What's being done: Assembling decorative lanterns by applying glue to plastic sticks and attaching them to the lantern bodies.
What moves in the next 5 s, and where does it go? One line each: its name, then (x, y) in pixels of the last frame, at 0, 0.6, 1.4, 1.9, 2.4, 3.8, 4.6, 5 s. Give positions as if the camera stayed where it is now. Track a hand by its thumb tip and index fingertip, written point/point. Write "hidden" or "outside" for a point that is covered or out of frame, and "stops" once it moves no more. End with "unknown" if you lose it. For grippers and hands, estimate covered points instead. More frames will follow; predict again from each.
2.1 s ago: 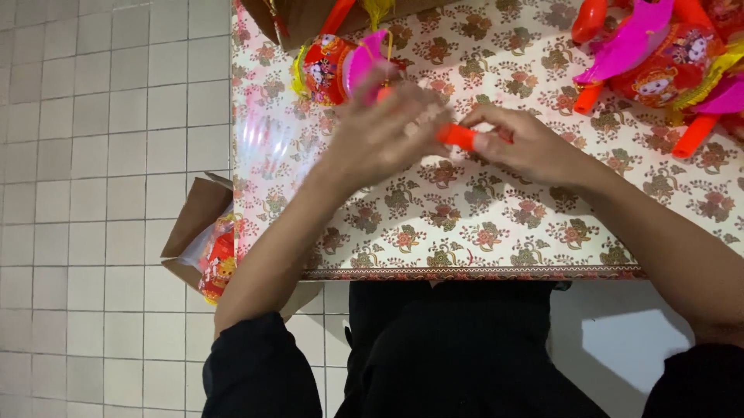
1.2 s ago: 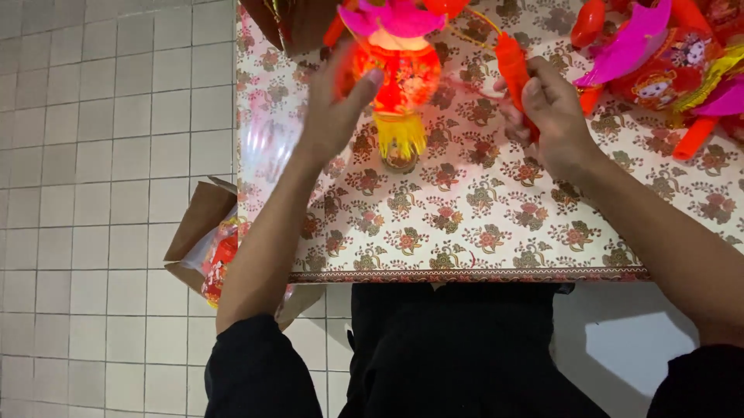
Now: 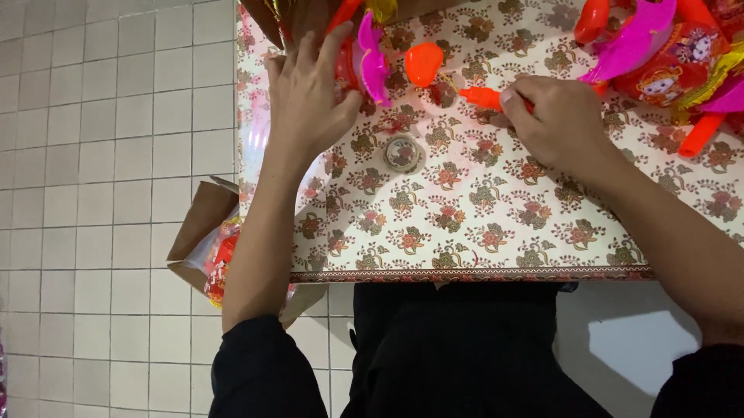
orange plastic handle stick: (511, 103) (479, 131) (474, 133) (486, 133) (478, 132) (472, 141) (472, 142) (493, 135)
left hand: (354, 87)/(348, 26) (453, 139)/(453, 104) (437, 117)/(441, 116) (445, 118)/(446, 114) (445, 117)/(445, 115) (459, 141)/(438, 131) (460, 141)/(440, 134) (411, 99)/(418, 127)
right hand: (508, 91)/(513, 119) (474, 133)/(468, 116) (465, 145)/(464, 127) (467, 142)/(469, 115) (467, 140)/(473, 116) (451, 152)/(458, 133) (451, 153)/(464, 134) (468, 143)/(478, 116)

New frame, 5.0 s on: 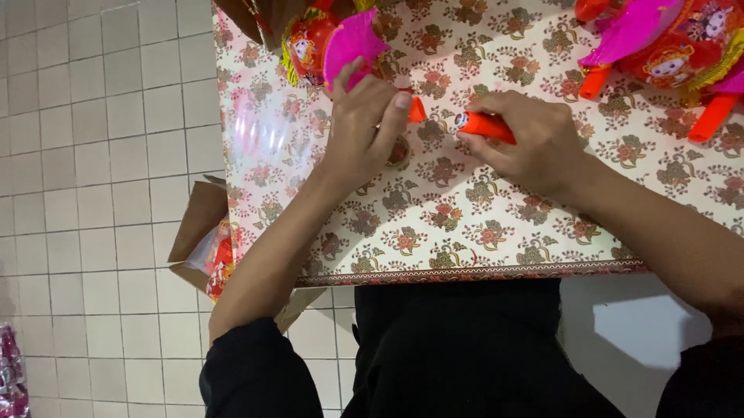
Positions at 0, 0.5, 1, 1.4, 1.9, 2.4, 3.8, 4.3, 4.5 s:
orange plastic handle stick: (491, 127) (456, 133) (460, 126) (439, 142) (435, 135) (466, 102) (464, 99) (468, 105) (466, 98)
pair of blue batteries: (463, 120) (426, 137) (390, 154) (390, 154) (386, 155) (394, 151) stops
left hand: (398, 95)/(409, 123) (376, 95)/(399, 96) (372, 96)/(393, 100) (370, 97)/(392, 98) (379, 98)/(394, 96) (409, 103)/(407, 86) (436, 116)/(430, 97) (430, 110)/(429, 89) (427, 106)/(426, 86)
right hand: (464, 136)/(473, 107) (414, 153)/(400, 141) (420, 130)/(401, 123) (404, 151)/(411, 158) (401, 146)/(404, 156) (426, 111)/(419, 111) (452, 110)/(465, 91) (470, 106)/(473, 84) (470, 97)/(478, 83)

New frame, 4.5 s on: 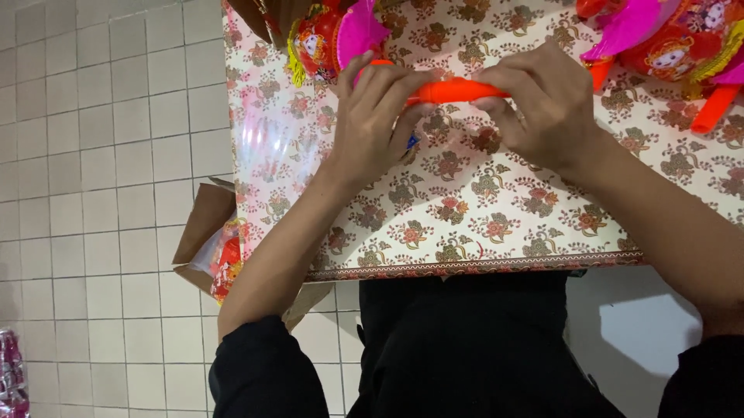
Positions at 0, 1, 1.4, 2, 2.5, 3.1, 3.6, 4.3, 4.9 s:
red lantern with pink roof: (329, 42) (329, 42) (329, 42) (361, 48) (378, 38) (425, 76) (456, 89) (430, 80) (443, 94)
orange plastic handle stick: (471, 91) (470, 107) (466, 115) (502, 87) (506, 57) (539, 25) outside stops
left hand: (432, 99)/(431, 79) (446, 110)/(442, 89) (449, 118)/(444, 100) (339, 60)/(351, 11) (406, 82)/(353, 10) (414, 109)/(407, 46) (467, 156)/(406, 54) (451, 137)/(391, 52) (470, 148)/(391, 70)
right hand: (475, 90)/(482, 77) (485, 88)/(480, 103) (462, 119)/(462, 105) (505, 55)/(476, 102) (504, 55)/(505, 30) (519, 30)/outside (499, 113)/(512, 88) (494, 97)/(502, 97) (480, 133)/(485, 112)

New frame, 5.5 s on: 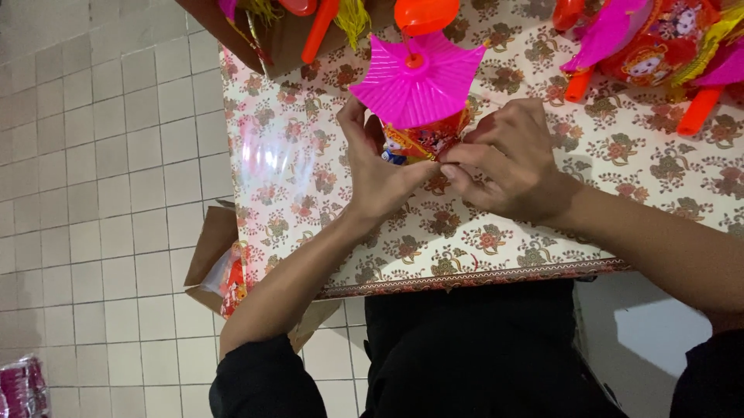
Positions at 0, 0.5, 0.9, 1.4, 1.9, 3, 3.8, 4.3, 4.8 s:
red lantern with pink roof: (421, 110) (443, 114) (452, 109) (490, 73) (521, 101) (413, 91) (399, 87) (397, 87) (408, 91)
left hand: (446, 157)/(366, 92) (452, 182)/(400, 93) (404, 140)/(412, 133) (389, 114)/(423, 132) (411, 120)/(401, 93) (396, 142)/(386, 73) (358, 131)/(377, 94) (348, 117)/(373, 89) (368, 133)/(388, 100)
right hand: (449, 160)/(456, 154) (459, 162)/(487, 83) (462, 146)/(506, 86) (534, 92)/(557, 38) (570, 124)/(581, 47) (448, 156)/(476, 132) (449, 175)/(450, 173) (447, 181)/(450, 179) (443, 168)/(455, 159)

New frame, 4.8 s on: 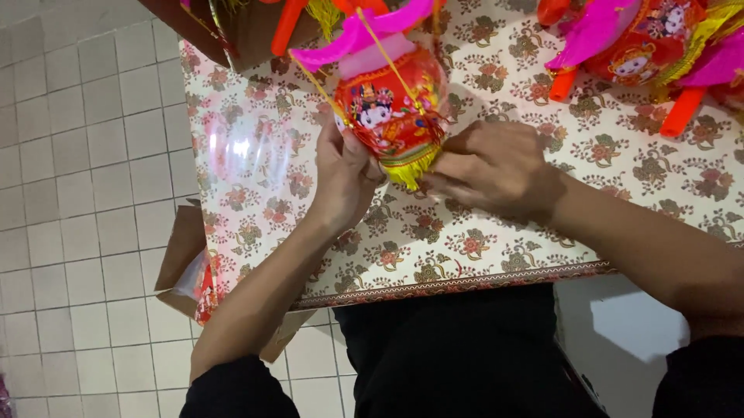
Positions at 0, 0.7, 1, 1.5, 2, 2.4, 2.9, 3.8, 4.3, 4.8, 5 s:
red lantern with pink roof: (389, 95) (396, 105) (386, 95) (401, 110) (385, 102) (383, 100) (404, 112) (424, 191) (449, 66) outside outside
orange plastic handle stick: (426, 25) (426, 25) (426, 25) (426, 25) hidden hidden hidden hidden (596, 4) outside outside
left hand: (346, 141)/(368, 103) (349, 136)/(367, 86) (345, 137)/(352, 85) (400, 173)/(361, 81) (377, 154)/(337, 69) (397, 162)/(341, 78) (398, 187)/(368, 100) (361, 228)/(392, 161) (442, 115)/(435, 53) outside outside
right hand: (428, 177)/(440, 169) (418, 179)/(433, 168) (423, 189)/(424, 181) (442, 182)/(439, 169) (424, 202)/(425, 194) (415, 206)/(453, 184) (423, 183)/(447, 169) (446, 126)/(475, 52) (577, 55)/outside outside outside

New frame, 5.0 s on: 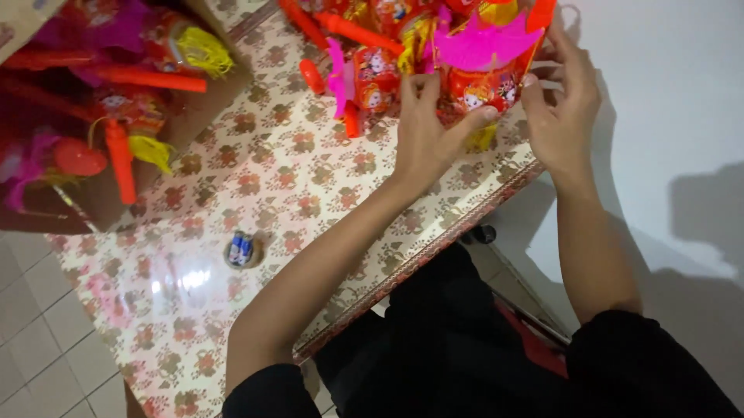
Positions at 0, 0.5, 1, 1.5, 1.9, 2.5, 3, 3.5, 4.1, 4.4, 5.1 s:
red lantern with pink roof: (486, 74) (459, 68) (463, 81) stops
orange plastic handle stick: (537, 26) (518, 70) (502, 109) (502, 109) hidden hidden hidden hidden hidden hidden hidden
red lantern with pink roof: hidden hidden hidden hidden hidden (47, 233) (154, 249) (174, 225) (86, 263) (59, 292) (59, 292)
orange plastic handle stick: hidden hidden hidden hidden hidden (207, 166) (221, 192) (224, 186) (246, 158) (234, 187) (248, 214)
left hand: (490, 108)/(443, 69) (478, 91)/(416, 63) (436, 125)/(390, 86) (135, 189)/(108, 185) (145, 201)/(135, 190) (126, 203)/(103, 212) (185, 184)/(110, 185) (247, 209)/(187, 174) (127, 251)/(85, 217) (168, 249)/(116, 189) (239, 229)/(225, 220)
right hand: (530, 70)/(548, 23) (504, 65)/(490, 66) (520, 76)/(563, 40) (255, 195)/(242, 170) (165, 157)/(165, 105) (191, 180)/(192, 175) (203, 203)/(198, 195) (198, 175)/(191, 161) (255, 171)/(225, 153) (234, 197)/(217, 179) (239, 219)/(245, 202)

